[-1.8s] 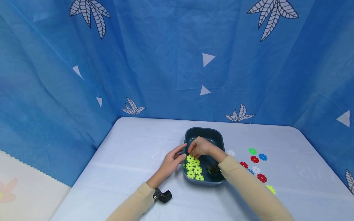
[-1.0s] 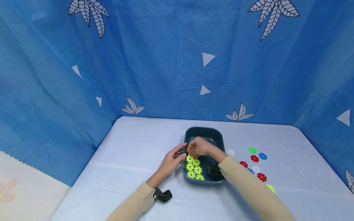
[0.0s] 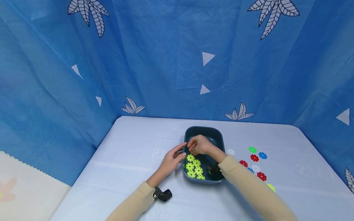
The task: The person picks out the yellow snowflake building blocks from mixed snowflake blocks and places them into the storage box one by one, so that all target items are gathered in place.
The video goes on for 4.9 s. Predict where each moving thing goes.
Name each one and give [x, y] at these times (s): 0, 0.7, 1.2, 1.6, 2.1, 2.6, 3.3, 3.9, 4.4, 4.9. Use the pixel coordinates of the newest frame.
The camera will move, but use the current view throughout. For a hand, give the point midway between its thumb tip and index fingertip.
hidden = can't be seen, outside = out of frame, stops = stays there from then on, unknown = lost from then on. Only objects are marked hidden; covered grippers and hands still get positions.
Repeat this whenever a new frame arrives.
right hand: [189, 152] [189, 149] [202, 136] [224, 132] [246, 140] [263, 153] [275, 179] [271, 188] [270, 191] [271, 192]

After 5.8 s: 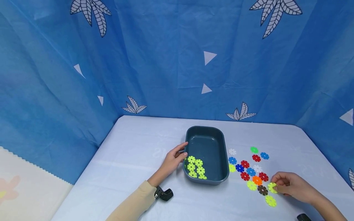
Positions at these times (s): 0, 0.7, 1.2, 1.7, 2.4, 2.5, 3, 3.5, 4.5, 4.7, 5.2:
yellow snowflake block: [273, 188] [276, 179] [271, 170] [257, 158] [228, 145] [225, 144] [210, 144] [200, 145] [192, 150] stops
right hand: [273, 187] [275, 179] [270, 168] [255, 157] [228, 143] [224, 142] [210, 142] [200, 143] [193, 149] stops

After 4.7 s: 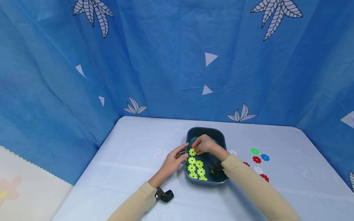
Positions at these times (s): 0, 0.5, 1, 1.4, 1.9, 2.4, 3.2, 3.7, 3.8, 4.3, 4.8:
right hand: [193, 150] [193, 151] [193, 149] [193, 149] [195, 147] [209, 138] [236, 149] [233, 163] [233, 164] [232, 168] [230, 173]

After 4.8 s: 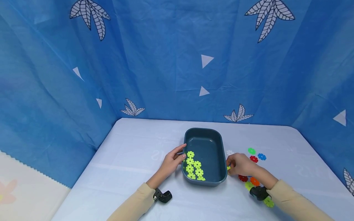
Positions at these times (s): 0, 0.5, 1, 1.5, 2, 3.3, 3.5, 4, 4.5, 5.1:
yellow snowflake block: [229, 168] [229, 169] [229, 169] [228, 168] [229, 169] [236, 165] [236, 164] [236, 155] [229, 147] [215, 142]
right hand: [228, 173] [228, 174] [227, 173] [227, 174] [228, 174] [234, 165] [235, 164] [236, 155] [229, 145] [215, 140]

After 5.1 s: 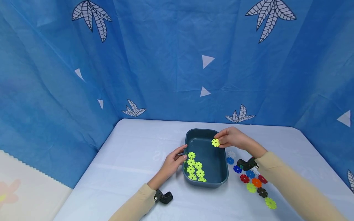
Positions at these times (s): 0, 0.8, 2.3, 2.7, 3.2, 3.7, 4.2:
yellow snowflake block: [216, 142] [199, 149] [198, 159] stops
right hand: [216, 141] [200, 147] [200, 157] [198, 157] [197, 158] [197, 156] [207, 145]

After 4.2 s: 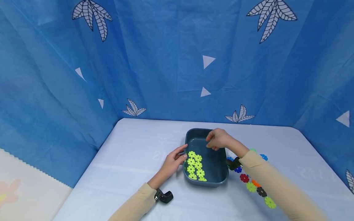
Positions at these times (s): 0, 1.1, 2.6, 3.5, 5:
yellow snowflake block: [270, 203] [270, 203] [270, 203] [272, 200] [278, 191]
right hand: [207, 145] [266, 166] [273, 204] [271, 205] [277, 191]

